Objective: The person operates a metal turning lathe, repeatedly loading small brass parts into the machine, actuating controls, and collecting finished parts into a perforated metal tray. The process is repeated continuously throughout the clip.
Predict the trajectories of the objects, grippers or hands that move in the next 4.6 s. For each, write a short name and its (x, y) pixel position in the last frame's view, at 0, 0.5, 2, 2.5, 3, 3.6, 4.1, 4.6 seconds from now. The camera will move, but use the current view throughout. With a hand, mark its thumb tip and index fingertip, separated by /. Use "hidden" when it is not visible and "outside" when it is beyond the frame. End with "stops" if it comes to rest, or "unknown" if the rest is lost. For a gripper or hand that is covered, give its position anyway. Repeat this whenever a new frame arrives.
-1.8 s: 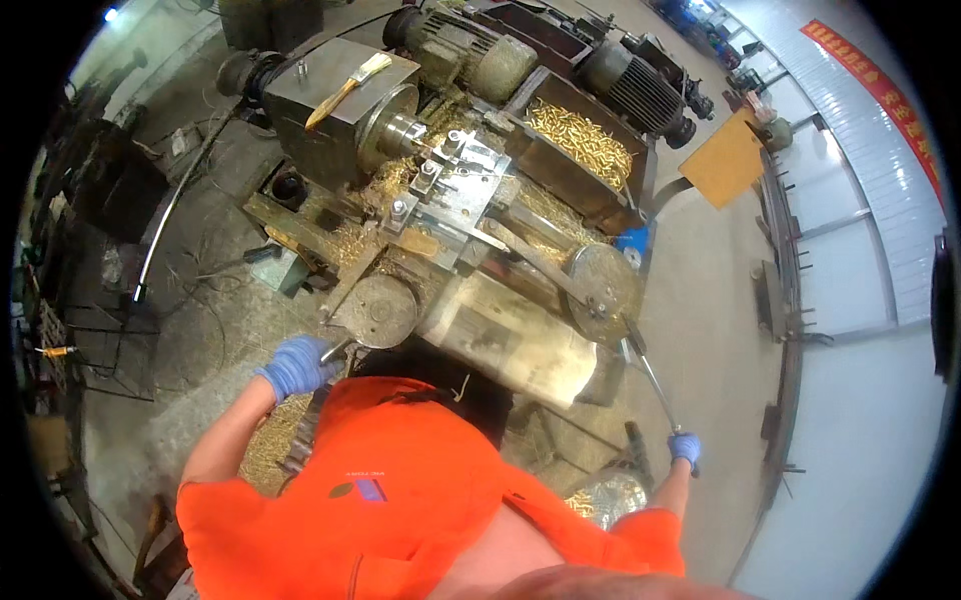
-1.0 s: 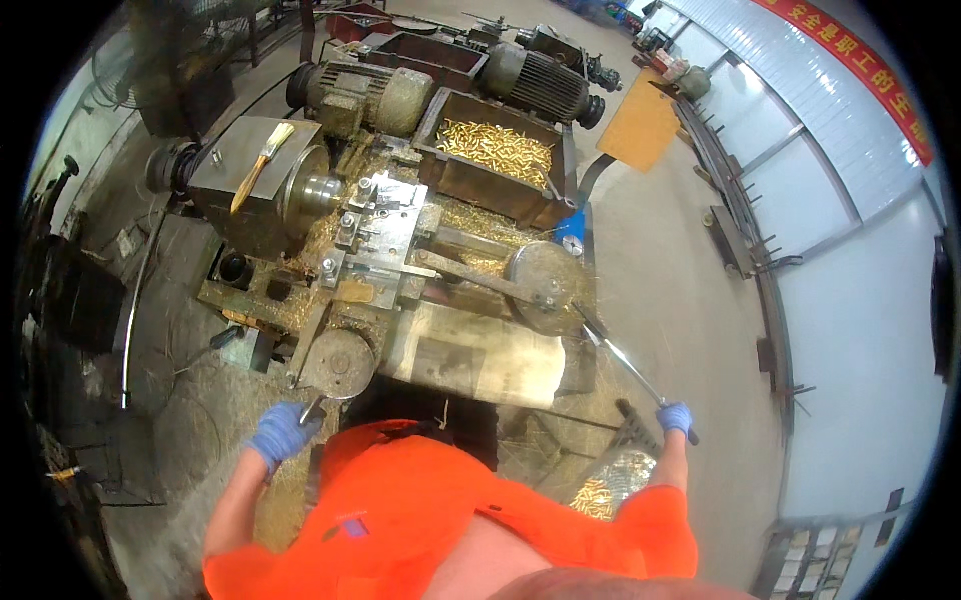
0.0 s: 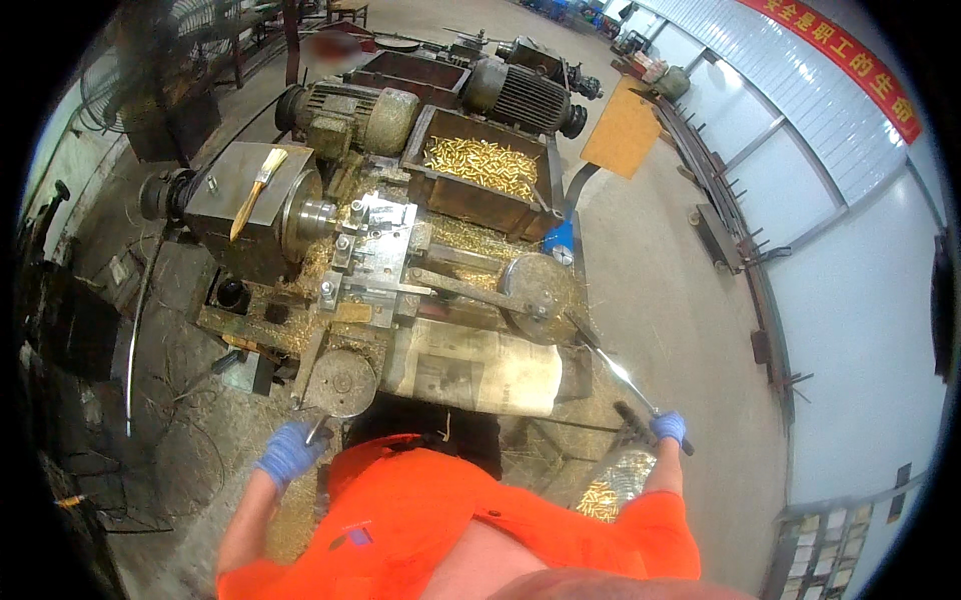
chrome feed lever with brass tip: (309, 438) (308, 442) (260, 351) (269, 354) (289, 361) stops
long flat steel feed lever: (631, 382) (621, 386) (622, 386) (640, 322) (606, 241) stops
lathe slide with steel tool block: (375, 247) (369, 255) (384, 213) (394, 216) (412, 218) stops
small black switch handle: (225, 361) (225, 361) hidden hidden hidden (223, 369) (218, 385) hidden
left hand: (325, 442)/(324, 434) (322, 451)/(318, 443) (220, 296)/(218, 303) (228, 299)/(229, 310) (252, 310)/(253, 312) (237, 370)/(227, 367) (228, 381)/(222, 378) (138, 402)/(125, 391)
right hand: (655, 418)/(664, 423) (632, 411)/(650, 406) (609, 384)/(623, 390) (617, 316)/(626, 312) (445, 201)/(453, 196) (625, 364)/(638, 369) (608, 310)/(615, 313) (423, 209)/(432, 199)

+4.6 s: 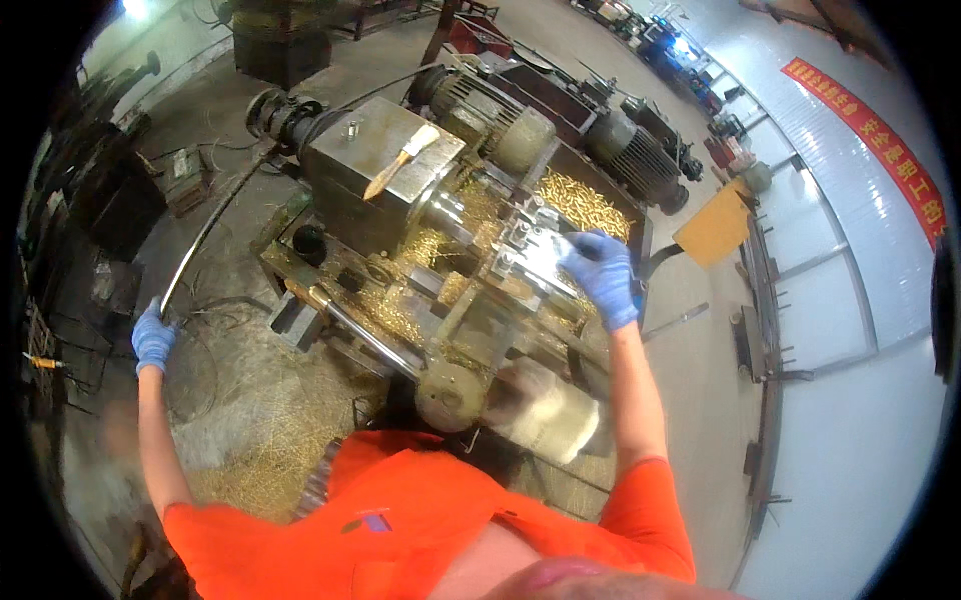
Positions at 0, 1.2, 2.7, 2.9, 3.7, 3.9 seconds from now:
long curved steel lever with black tip: (201, 237) (237, 284) stops
wooden-handled paintbrush: (401, 160) (401, 160) (494, 185) (495, 145) (401, 155) (401, 155)
left hand: (166, 311)/(156, 294) (375, 187)/(363, 145) (505, 184)/(494, 180) (499, 147)/(487, 139) (332, 121)/(338, 94) (322, 130)/(325, 107)
right hand: (558, 249)/(565, 241) (535, 313)/(552, 282) (579, 407)/(587, 397) (583, 421)/(591, 412) (581, 547)/(585, 551) (572, 545)/(576, 552)

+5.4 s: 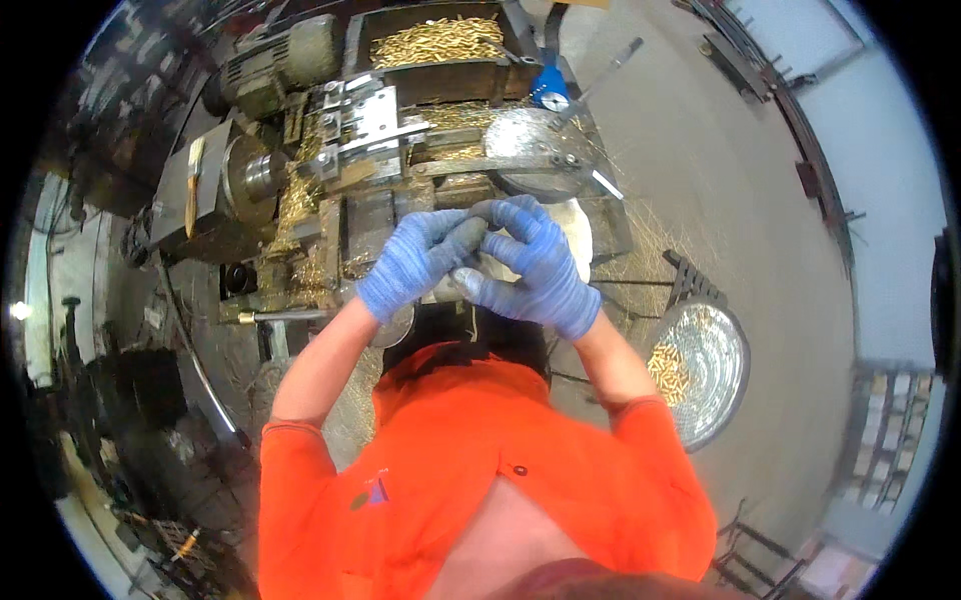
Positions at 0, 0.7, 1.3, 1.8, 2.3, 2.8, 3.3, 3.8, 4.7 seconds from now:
long flat steel feed lever: (605, 73) (605, 73) (605, 73) (605, 73) (605, 73) (605, 73) (605, 73) (628, 92) (678, 225)
long curved steel lever with black tip: (189, 348) (189, 348) (189, 348) (196, 335) (166, 337) (166, 361) stops
lathe slide with steel tool block: (362, 127) (362, 127) (362, 127) (362, 127) (362, 127) (362, 127) (362, 127) (367, 126) (331, 132)
small brass part: (480, 237) (439, 232) (296, 166) (289, 168) (293, 168) (284, 166) stops
left hand: (479, 228)/(488, 236) (450, 216)/(450, 239) (223, 395)/(214, 399) (245, 401)/(240, 408) (180, 418)/(177, 414) (263, 348)/(256, 347) (264, 344)/(259, 340) (268, 296)/(262, 305) (238, 283)/(242, 291)
right hand: (467, 279)/(475, 243) (439, 257)/(457, 248) (300, 187)/(312, 166) (299, 189)/(309, 170) (298, 190)/(310, 172) (375, 154)/(376, 132) (588, 132)/(599, 122) (610, 124)/(608, 102) (706, 256)/(716, 262)

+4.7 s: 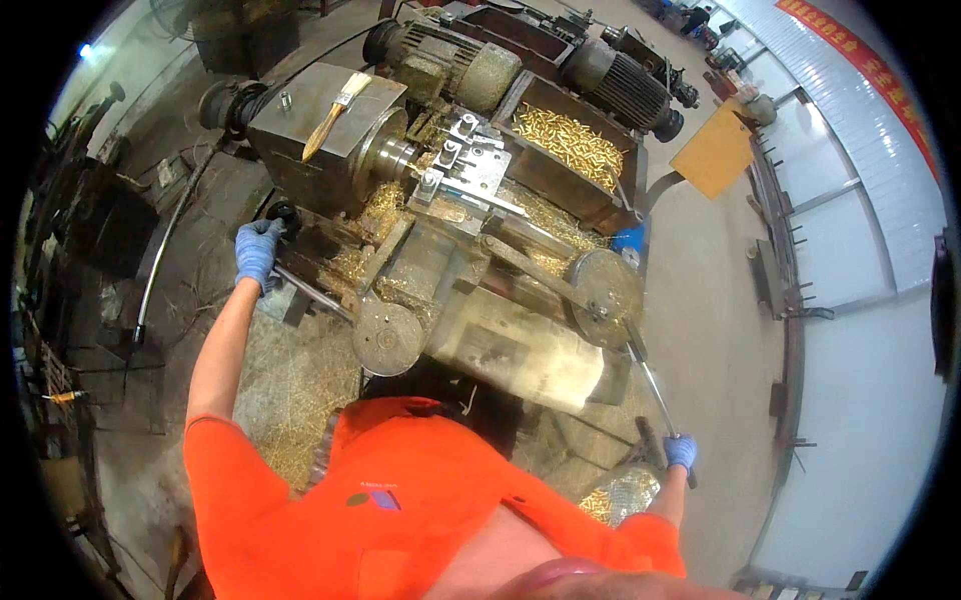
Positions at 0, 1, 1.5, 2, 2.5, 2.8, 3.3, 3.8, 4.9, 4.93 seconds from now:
chrome feed lever with brass tip: (305, 288) (300, 286) (293, 353) (290, 356) (290, 353) (287, 354) (305, 351) stops
long flat steel feed lever: (659, 400) (656, 395) (677, 342) (669, 380) (664, 382) (664, 384) (668, 386) (667, 391) (660, 398) (660, 398)
lathe slide with steel tool block: (467, 168) (473, 167) (483, 192) (470, 194) (470, 193) (467, 192) (462, 192) stops
left hand: (280, 222)/(276, 231) (276, 224)/(271, 232) (244, 329)/(247, 335) (239, 339)/(242, 347) (241, 328)/(243, 338) (243, 329)/(244, 336) (281, 319)/(275, 315) (281, 314)/(275, 311) stops
right hand: (669, 435)/(674, 443) (652, 388)/(660, 385) (687, 353)/(698, 352) (686, 403)/(693, 403) (681, 409)/(687, 414) (679, 408)/(686, 415) (680, 410)/(685, 418) (677, 420)/(681, 426) (666, 435)/(672, 441) (665, 435)/(672, 441)

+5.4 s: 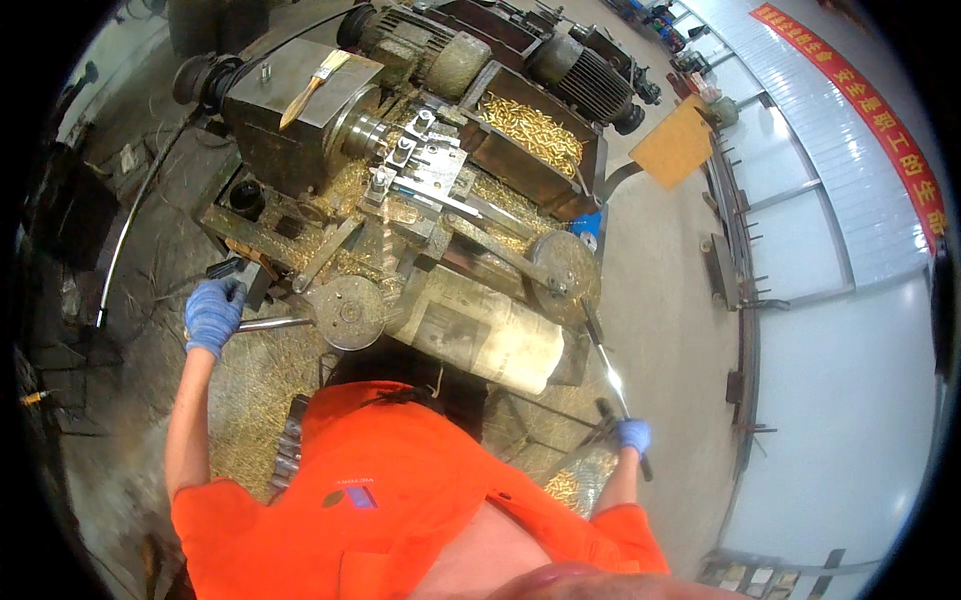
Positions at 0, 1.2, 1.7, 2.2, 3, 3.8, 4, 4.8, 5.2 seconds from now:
chrome feed lever with brass tip: (264, 324) (263, 343) (275, 399) (276, 400) (282, 395) (282, 395) (282, 395) (303, 366) (303, 366)
long flat steel feed lever: (616, 384) (641, 288) (639, 305) (632, 332) (626, 362) (628, 365) (627, 368) (626, 374) (624, 376)
lathe slide with steel tool block: (422, 168) (423, 180) (395, 202) (392, 200) (397, 187) (410, 184) stops
left hand: (242, 288)/(234, 288) (215, 321)/(215, 330) (236, 403)/(245, 424) (237, 410)/(247, 429) (302, 205)/(302, 216) (233, 363)/(230, 366) (286, 356)/(279, 344) (324, 369)/(309, 360) (320, 370)/(309, 361)
right hand: (620, 421)/(628, 428) (625, 285)/(639, 276) (625, 298)/(632, 296) (623, 323)/(628, 325) (610, 349)/(619, 350) (629, 379)/(638, 384) (642, 396)/(649, 403) (643, 404)/(646, 413) (639, 409)/(643, 417)

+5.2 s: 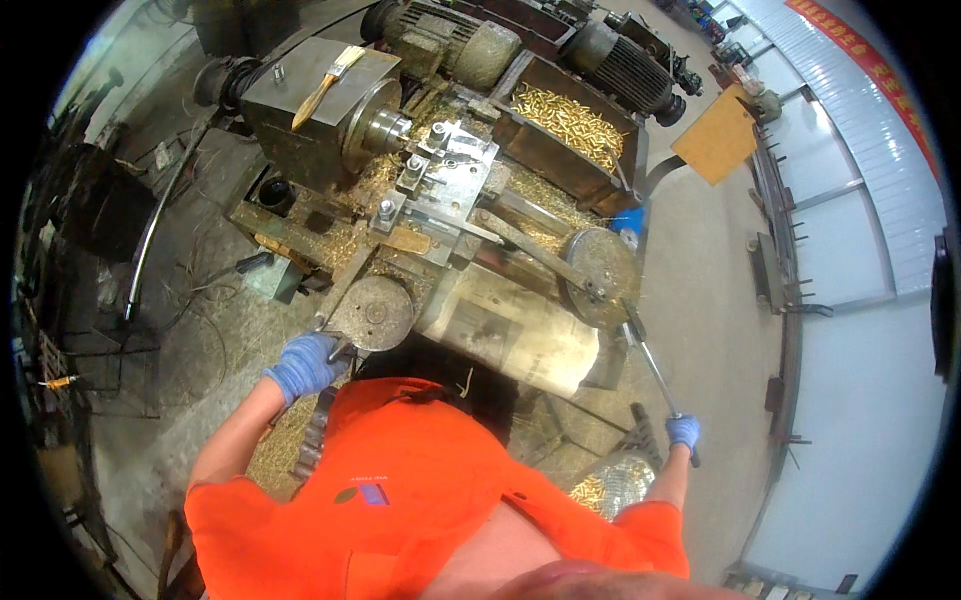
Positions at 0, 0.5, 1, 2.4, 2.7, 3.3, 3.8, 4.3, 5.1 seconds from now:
chrome feed lever with brass tip: (327, 361) (324, 359) (321, 361) (300, 271) (293, 263) (309, 271) stops
long flat steel feed lever: (661, 381) (658, 386) (652, 395) (677, 343) (648, 381) (682, 301) (685, 264) stops
long curved steel lever with black tip: (152, 222) (152, 222) (152, 222) (152, 222) (152, 222) (152, 222) (152, 222) (152, 222) (175, 205)
lathe slide with steel tool block: (443, 180) (444, 178) (440, 176) (470, 144) (459, 138) (479, 148) (486, 158) stops
left hand: (345, 366)/(334, 356) (344, 365)/(339, 353) (343, 366)/(337, 354) (264, 203)/(263, 216) (261, 192)/(263, 203) (277, 204)/(278, 212) (262, 269)/(256, 264) (262, 274)/(257, 267) (154, 287)/(145, 280)
right hand: (674, 416)/(677, 425) (668, 423)/(674, 430) (658, 435)/(664, 441) (661, 340)/(668, 339) (634, 370)/(645, 378) (658, 299)/(675, 293) (650, 318)/(663, 315) (553, 156)/(562, 166) (549, 164)/(563, 164)

